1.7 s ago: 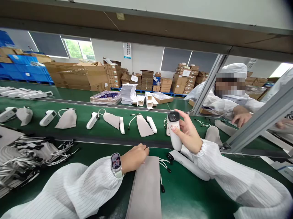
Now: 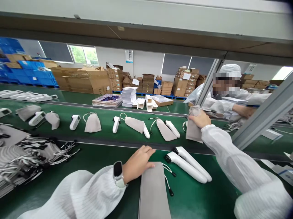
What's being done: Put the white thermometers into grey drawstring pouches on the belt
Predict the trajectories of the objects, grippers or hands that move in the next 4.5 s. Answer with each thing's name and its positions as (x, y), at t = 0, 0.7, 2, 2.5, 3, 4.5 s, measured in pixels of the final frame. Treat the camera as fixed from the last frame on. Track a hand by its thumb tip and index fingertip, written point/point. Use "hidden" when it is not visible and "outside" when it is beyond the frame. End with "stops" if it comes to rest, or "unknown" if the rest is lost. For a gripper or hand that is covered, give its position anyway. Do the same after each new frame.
white thermometer: (172, 128) (184, 123) hidden hidden hidden hidden
grey drawstring pouch: (154, 192) (154, 195) (188, 145) (206, 131) hidden hidden
white thermometer: (146, 130) (146, 130) (146, 130) (169, 128) (188, 126) (158, 136)
grey drawstring pouch: hidden hidden (144, 207) (145, 191) (147, 189) (157, 192)
left hand: (154, 163)/(156, 157) (153, 176)/(149, 177) (151, 181)/(149, 157) (151, 205)/(171, 211) (151, 161)/(153, 159) (153, 157)/(151, 160)
right hand: (188, 119)/(191, 116) (181, 120)/(185, 114) (188, 130)/(192, 124) (174, 127)/(173, 124) (185, 118)/(188, 112) (158, 126)/(160, 122)

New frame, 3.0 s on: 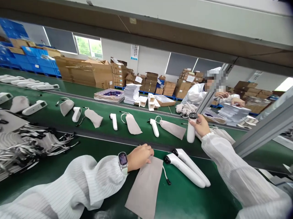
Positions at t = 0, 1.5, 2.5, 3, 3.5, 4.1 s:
white thermometer: (191, 128) (160, 135) hidden hidden hidden hidden
grey drawstring pouch: (146, 187) (157, 192) (135, 188) (182, 130) (182, 130) hidden
white thermometer: (154, 128) (154, 128) (154, 128) hidden hidden (192, 138)
left hand: (151, 160)/(153, 158) (154, 156)/(151, 159) (147, 160)/(148, 155) unknown
right hand: (189, 120)/(193, 114) (161, 125)/(164, 121) unknown

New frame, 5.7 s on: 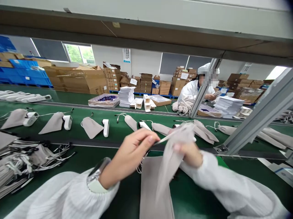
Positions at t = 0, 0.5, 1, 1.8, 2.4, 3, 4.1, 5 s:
grey drawstring pouch: (173, 158) (179, 127) (185, 128) (185, 128) hidden hidden hidden hidden
grey drawstring pouch: (152, 192) (156, 180) (163, 202) (147, 192) (166, 125) (205, 129) hidden hidden
white thermometer: (145, 127) (145, 127) (145, 127) (145, 127) (145, 127) (179, 125) (143, 155) hidden
grey drawstring pouch: hidden hidden hidden (170, 200) (170, 200) (156, 185) (137, 194) (188, 117)
left hand: (156, 137)/(160, 144) (151, 163)/(154, 165) (154, 203)/(150, 208) (141, 165)/(135, 170) (170, 188)/(173, 176) (149, 169)/(159, 161) (147, 154)/(144, 158) (156, 180)/(161, 162)
right hand: (170, 143)/(167, 134) (180, 122)/(180, 121) (189, 117)/(199, 105) (164, 149)/(161, 159) (168, 115)/(169, 114) (179, 127)/(181, 124) (146, 142)/(147, 153) (184, 114)/(192, 107)

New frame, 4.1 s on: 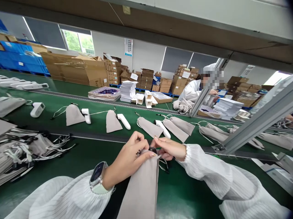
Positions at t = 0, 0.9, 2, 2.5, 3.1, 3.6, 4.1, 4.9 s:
grey drawstring pouch: (142, 189) (191, 117) hidden hidden hidden hidden hidden hidden
white thermometer: (163, 128) (163, 128) (171, 131) (148, 138) hidden hidden hidden hidden
grey drawstring pouch: hidden (161, 175) (151, 195) (145, 189) (163, 195) (190, 121) (208, 129) hidden
white thermometer: (124, 121) (124, 121) (124, 121) (124, 121) (124, 121) (124, 121) (184, 124) (203, 134)
grey drawstring pouch: hidden hidden hidden hidden (165, 169) (164, 174) (151, 176) (170, 188)
left hand: (153, 150)/(149, 154) (158, 176)/(164, 159) (147, 161)/(146, 162) (149, 147)/(145, 152) (146, 163)/(140, 179) (152, 152)/(148, 152) (141, 159)/(141, 160) (180, 159)/(173, 162)
right hand: (152, 139)/(151, 150) (187, 114)/(195, 108) (168, 125)/(171, 112) (152, 132)/(149, 134) (165, 160)/(157, 146) (187, 120)/(194, 111) (178, 120)/(179, 111) (203, 120)/(205, 110)

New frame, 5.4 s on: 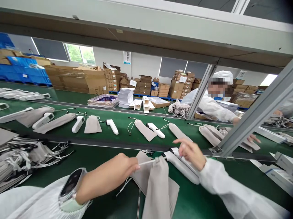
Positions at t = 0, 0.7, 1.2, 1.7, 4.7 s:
grey drawstring pouch: (157, 189) (183, 131) (197, 132) hidden hidden
grey drawstring pouch: (143, 173) (143, 173) (132, 189) (133, 186) hidden
white thermometer: (113, 127) (113, 127) (113, 127) (113, 127) (174, 123)
left hand: (144, 162)/(139, 171) (130, 171)/(141, 171) (134, 166)/(136, 161) (139, 162)/(134, 165) (143, 153)/(147, 150)
right hand: (174, 154)/(168, 149) (177, 124)/(182, 118) (166, 125)/(164, 119) unknown

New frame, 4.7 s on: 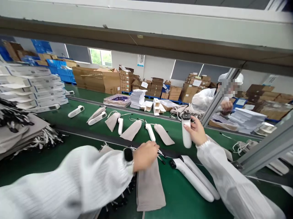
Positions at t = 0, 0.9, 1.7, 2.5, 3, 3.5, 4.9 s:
white thermometer: (186, 130) (192, 138) (174, 155) hidden hidden hidden hidden
grey drawstring pouch: (150, 186) (159, 184) (161, 189) (192, 183) (223, 145) (223, 145) hidden
white thermometer: (150, 132) (150, 132) (150, 132) (150, 132) (188, 140) (202, 135) hidden
grey drawstring pouch: hidden hidden hidden (158, 197) (147, 193) (155, 201) (165, 192)
left hand: (151, 156)/(155, 154) (155, 158)/(154, 159) (169, 158)/(164, 160) (178, 155)/(175, 161) (151, 173)/(153, 174) (148, 173)/(149, 173) (157, 162)/(149, 173)
right hand: (183, 125)/(188, 116) (195, 132)/(200, 123) (175, 143)/(162, 153) (182, 162)/(178, 147) (187, 137)/(187, 130) (201, 130)/(205, 125) (174, 160)/(165, 147)

